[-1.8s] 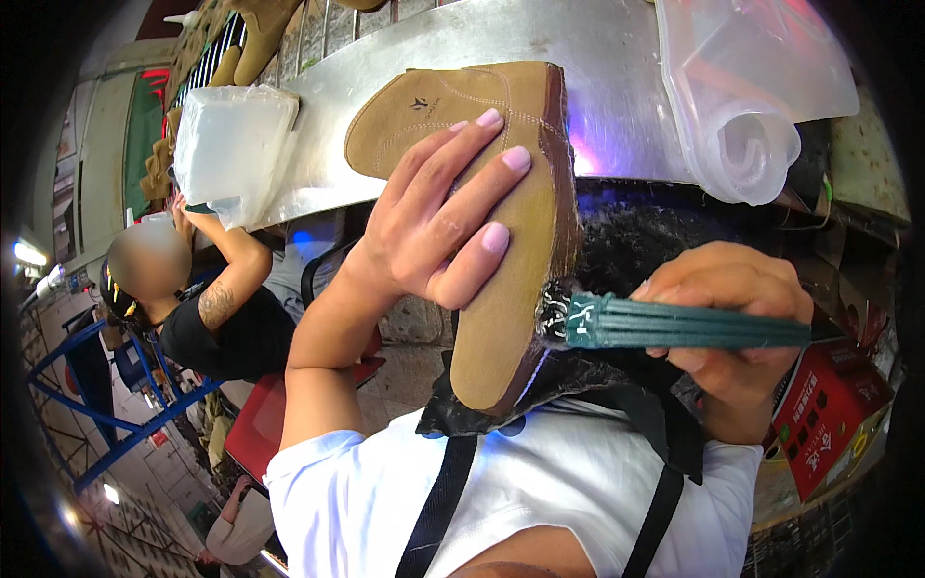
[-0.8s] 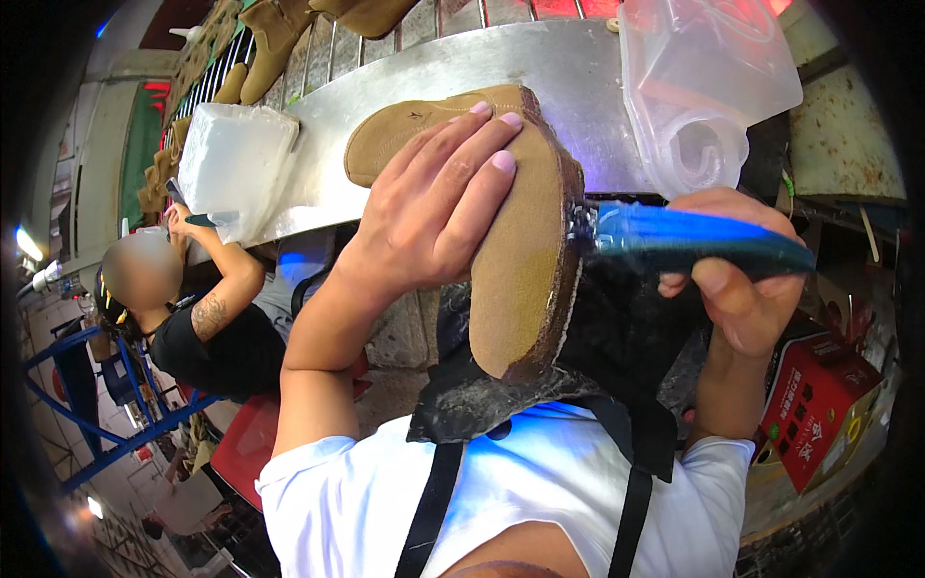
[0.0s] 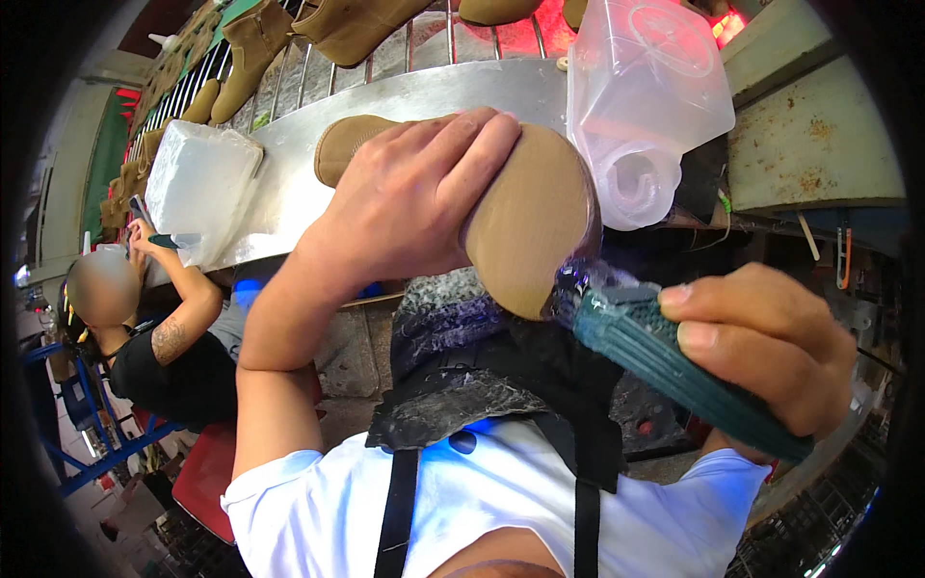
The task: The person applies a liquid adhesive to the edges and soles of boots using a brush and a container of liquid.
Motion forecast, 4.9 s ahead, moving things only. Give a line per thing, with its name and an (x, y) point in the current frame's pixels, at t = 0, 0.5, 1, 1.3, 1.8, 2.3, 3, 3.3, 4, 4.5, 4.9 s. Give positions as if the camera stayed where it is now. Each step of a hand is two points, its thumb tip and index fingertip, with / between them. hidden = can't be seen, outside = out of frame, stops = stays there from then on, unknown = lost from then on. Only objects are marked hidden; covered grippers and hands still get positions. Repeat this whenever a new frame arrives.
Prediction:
teal glue brush: (676, 367) (726, 260) (605, 229) (707, 74) (653, 160) (612, 168) (565, 220) (700, 202) (683, 211) (603, 220) (624, 231)
tan suede ankle boot: (506, 202) (531, 132) (487, 108) (495, 114) (484, 120) (460, 125) (461, 130) (404, 104) (413, 167) (465, 244) (453, 240)
left hand: (491, 202)/(518, 121) (492, 179)/(535, 62) (462, 202)/(496, 62) (447, 223)/(480, 118) (457, 196)/(497, 72) (464, 192)/(494, 8) (444, 166)/(470, 47) (430, 237)/(419, 139) (388, 186)/(364, 95) (441, 208)/(471, 138) (437, 227)/(458, 135)
right hand: (671, 393)/(695, 329) (719, 296)/(733, 214) (605, 251)/(599, 203) (746, 138)/(727, 37) (680, 188)/(651, 127) (624, 190)/(596, 147) (573, 232)/(557, 195) (699, 196)/(699, 191) (700, 207)/(696, 205) (624, 263)/(606, 207) (634, 259)/(633, 199)

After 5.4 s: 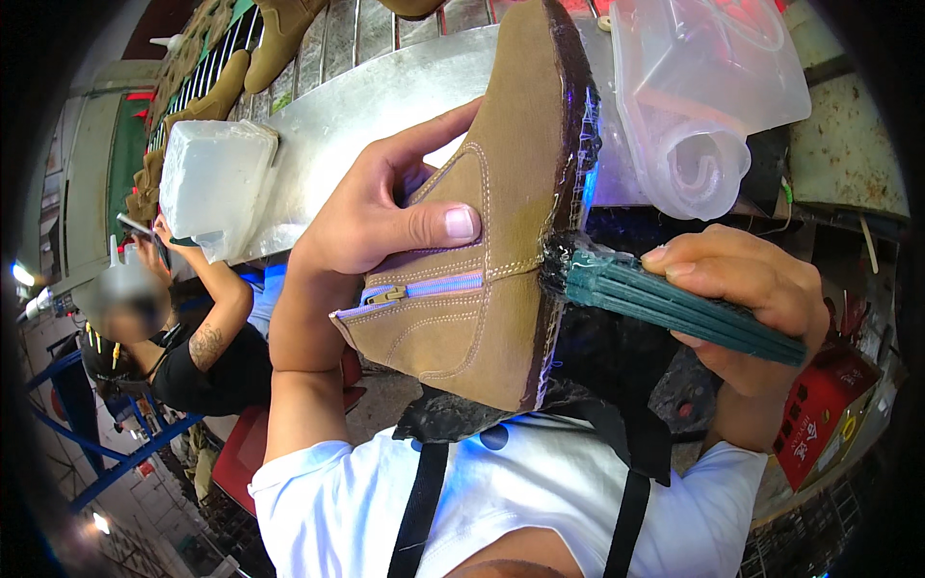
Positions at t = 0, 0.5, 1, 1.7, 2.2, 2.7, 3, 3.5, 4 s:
teal glue brush: (673, 302) (677, 295) (694, 318) (698, 371) (738, 399) (842, 377) (875, 381) (880, 388) (845, 357)
tan suede ankle boot: (488, 246) (482, 236) (477, 230) (482, 233) (493, 221) (490, 220) (489, 248) (459, 286) (488, 325)
left hand: (476, 223)/(490, 109) (471, 176)/(499, 110) (458, 145)/(498, 104) (478, 127)/(508, 100) (453, 112)/(508, 121) (442, 124)/(510, 130) (576, 104)/(644, 124) (470, 289)/(549, 263) (474, 368)/(549, 323)
right hand: (671, 339)/(683, 271) (712, 312)/(682, 278) (725, 359)/(717, 284) (699, 416)/(709, 341) (746, 424)/(765, 382) (842, 396)/(841, 360) (873, 392)/(870, 351) (890, 382)/(889, 321) (855, 406)/(847, 339)

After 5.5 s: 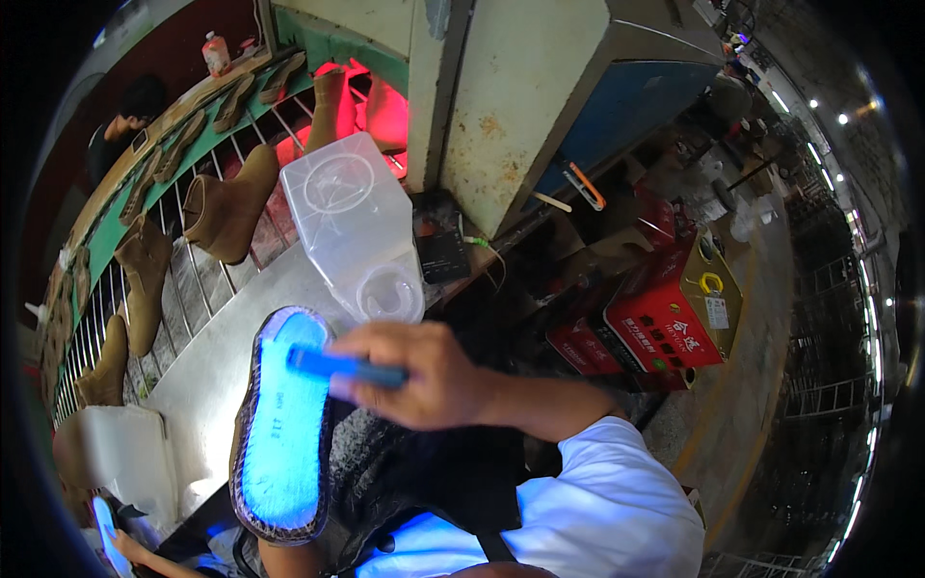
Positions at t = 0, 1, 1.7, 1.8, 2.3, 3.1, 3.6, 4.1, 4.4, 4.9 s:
teal glue brush: (344, 367) (361, 128) (337, 155) (335, 155) (354, 145) (349, 140) (336, 150) stops
tan suede ankle boot: (285, 423) (133, 400) (176, 275) (178, 272) (182, 275) (210, 235) stops
left hand: (269, 458)/(283, 393) (157, 406)/(129, 359) (180, 259)/(194, 244) (183, 258)/(198, 243) (191, 263)/(208, 240) (358, 436)/(312, 395) (377, 383)/(321, 350) (371, 404)/(318, 371) (376, 407)/(373, 389) (304, 301)/(306, 296)
right hand: (346, 378)/(341, 350) (387, 86)/(375, 111) (346, 106)/(355, 138) (344, 106)/(353, 138) (364, 105)/(352, 119) (360, 113)/(353, 114) (341, 116)/(346, 121) (344, 116)/(348, 124) stops

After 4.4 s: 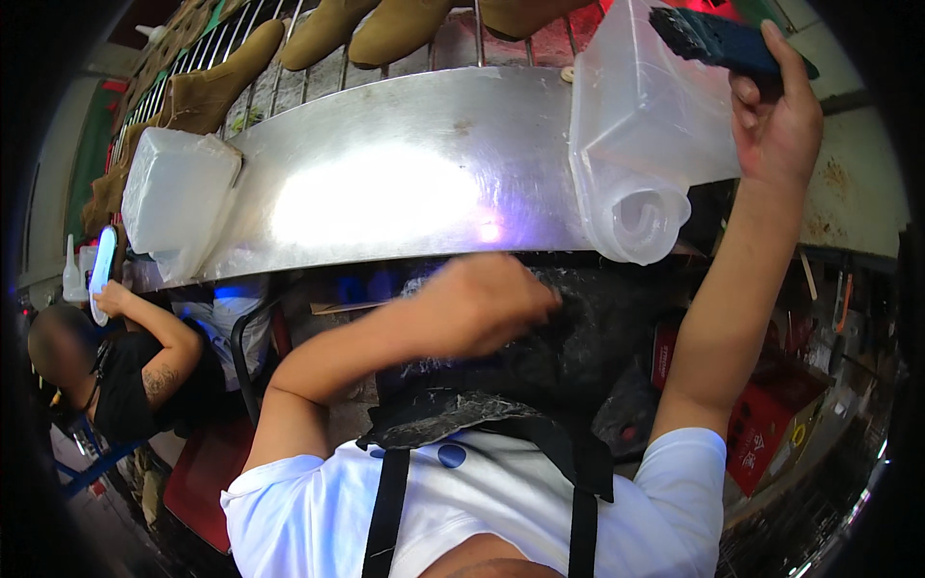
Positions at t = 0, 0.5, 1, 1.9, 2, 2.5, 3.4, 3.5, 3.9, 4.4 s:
left hand: (539, 316)/(548, 294) (536, 138)/(538, 133) (546, 163)/(541, 162) (548, 180)/(539, 175) (545, 177)/(540, 171) (627, 196)/(653, 172) (628, 164)/(613, 167) (595, 157)/(588, 159) (440, 199)/(429, 207) (439, 172)/(452, 180)

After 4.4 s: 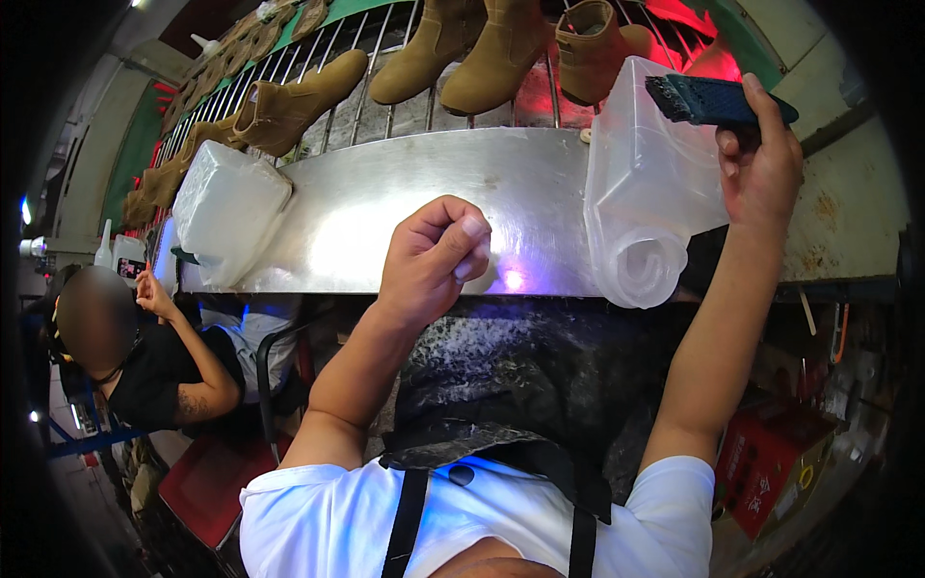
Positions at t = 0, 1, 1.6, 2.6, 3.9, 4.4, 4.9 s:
left hand: (471, 219)/(482, 226) (455, 202)/(458, 208) (472, 232)/(492, 213) (506, 141)/(508, 127) (520, 136)/(513, 130) (518, 131)/(513, 124) (519, 133)/(511, 132)
right hand: (752, 84)/(738, 90) (757, 82)/(748, 111) (758, 82)/(747, 109) (753, 81)/(740, 100) (746, 79)/(736, 99) stops

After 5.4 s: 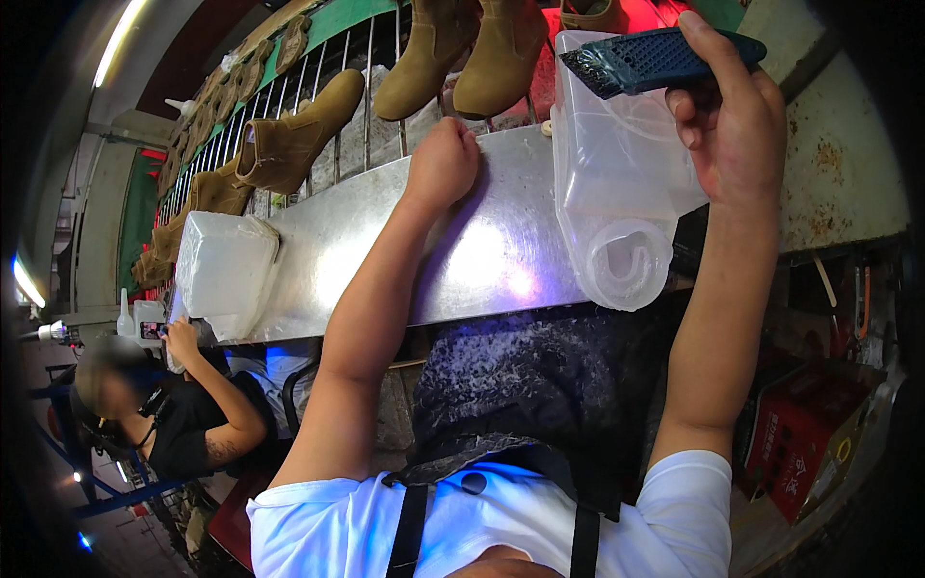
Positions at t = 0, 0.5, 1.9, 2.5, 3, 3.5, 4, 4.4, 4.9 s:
teal glue brush: (659, 62) (662, 62) (668, 62) (672, 64) (674, 66) (686, 70) (677, 66) (694, 72) (679, 74)
tan suede ankle boot: (217, 192) (217, 192) (217, 192) (217, 192) (217, 192) (217, 192) (217, 192) (217, 192) (233, 163)
left hand: (470, 135)/(460, 138) (478, 138)/(471, 136) (460, 139)/(462, 131) (431, 135)/(443, 110) (467, 140)/(466, 138) (466, 135)/(467, 133) (423, 105)/(417, 109) (223, 110)/(203, 123) (218, 131)/(212, 139)
right hand: (698, 20)/(685, 48) (693, 25)/(683, 47) (699, 25)/(695, 47) (703, 27)/(696, 50) (707, 25)/(700, 57) (716, 23)/(713, 58) (706, 21)/(707, 60) (724, 29)/(720, 65) (712, 31)/(707, 68)

